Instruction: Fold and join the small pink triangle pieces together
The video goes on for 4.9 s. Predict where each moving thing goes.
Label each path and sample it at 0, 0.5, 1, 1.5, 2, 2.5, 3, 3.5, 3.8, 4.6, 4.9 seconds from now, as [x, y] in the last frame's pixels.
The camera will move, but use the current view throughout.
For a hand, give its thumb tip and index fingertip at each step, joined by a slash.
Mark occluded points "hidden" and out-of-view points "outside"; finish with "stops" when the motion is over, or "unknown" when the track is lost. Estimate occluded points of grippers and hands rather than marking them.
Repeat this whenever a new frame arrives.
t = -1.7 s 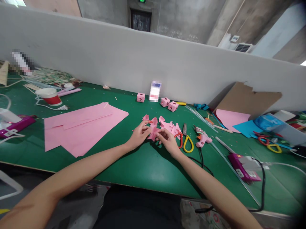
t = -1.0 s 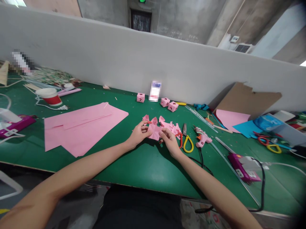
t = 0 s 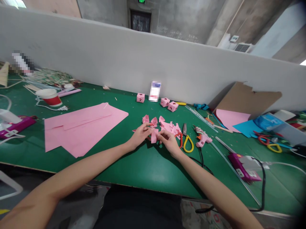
small folded pink paper piece: [154, 135] [151, 139] [152, 138] [152, 138] [152, 137] [151, 137] [149, 133] [151, 141] [151, 141] [160, 134] [156, 132]
left hand: [155, 130]/[153, 126] [155, 133]/[152, 125] [155, 133]/[152, 126] [156, 134]/[153, 127] [155, 134]/[153, 126] [155, 135]/[153, 126] [152, 130]/[149, 124] [154, 137]/[153, 128] [154, 137]/[153, 128] [154, 134]/[151, 127] [156, 137]/[153, 126]
right hand: [156, 135]/[157, 137] [154, 137]/[155, 139] [154, 137]/[155, 139] [155, 137]/[156, 139] [155, 137]/[156, 139] [155, 137]/[156, 139] [156, 136]/[156, 136] [155, 138]/[155, 139] [156, 137]/[156, 139] [163, 130]/[164, 134] [161, 131]/[160, 134]

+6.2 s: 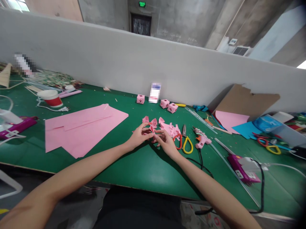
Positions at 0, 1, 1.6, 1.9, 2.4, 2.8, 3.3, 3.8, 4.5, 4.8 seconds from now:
small folded pink paper piece: [153, 131] [152, 136] [155, 136] [155, 138] [157, 135] [157, 134] [158, 136] stops
left hand: [155, 134]/[152, 125] [153, 132]/[152, 127] [155, 137]/[154, 129] [157, 139]/[156, 131] [155, 133]/[154, 128] [156, 136]/[153, 128] [157, 137]/[154, 129] [157, 138]/[154, 129] [155, 140]/[155, 131] [155, 140]/[154, 129]
right hand: [155, 136]/[155, 132] [154, 139]/[154, 132] [152, 142]/[154, 137] [152, 142]/[154, 139] [155, 137]/[157, 136] [157, 135]/[156, 136] [157, 135]/[156, 137] [156, 136]/[156, 138] [154, 138]/[154, 139] [154, 138]/[154, 138]

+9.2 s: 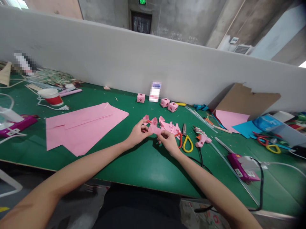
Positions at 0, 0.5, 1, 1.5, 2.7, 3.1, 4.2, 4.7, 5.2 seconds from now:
small folded pink paper piece: [155, 130] [155, 129] [155, 131] [156, 133] [156, 131] [156, 131] [155, 134] [152, 137] [151, 138]
right hand: [156, 135]/[158, 137] [159, 132]/[160, 134] [157, 133]/[157, 135] [156, 135]/[156, 136] [156, 134]/[155, 133] [158, 133]/[155, 133] [161, 129]/[158, 130] [157, 132]/[156, 134] [155, 134]/[154, 135]

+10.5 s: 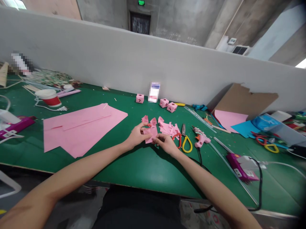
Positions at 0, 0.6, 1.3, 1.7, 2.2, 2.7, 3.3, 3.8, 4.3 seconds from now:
right hand: [152, 138]/[153, 142] [152, 139]/[153, 141] [157, 134]/[154, 134] [155, 136]/[153, 135] [154, 137]/[154, 138] [154, 136]/[156, 140] [155, 135]/[155, 138] [156, 134]/[156, 136] [160, 130]/[157, 136]

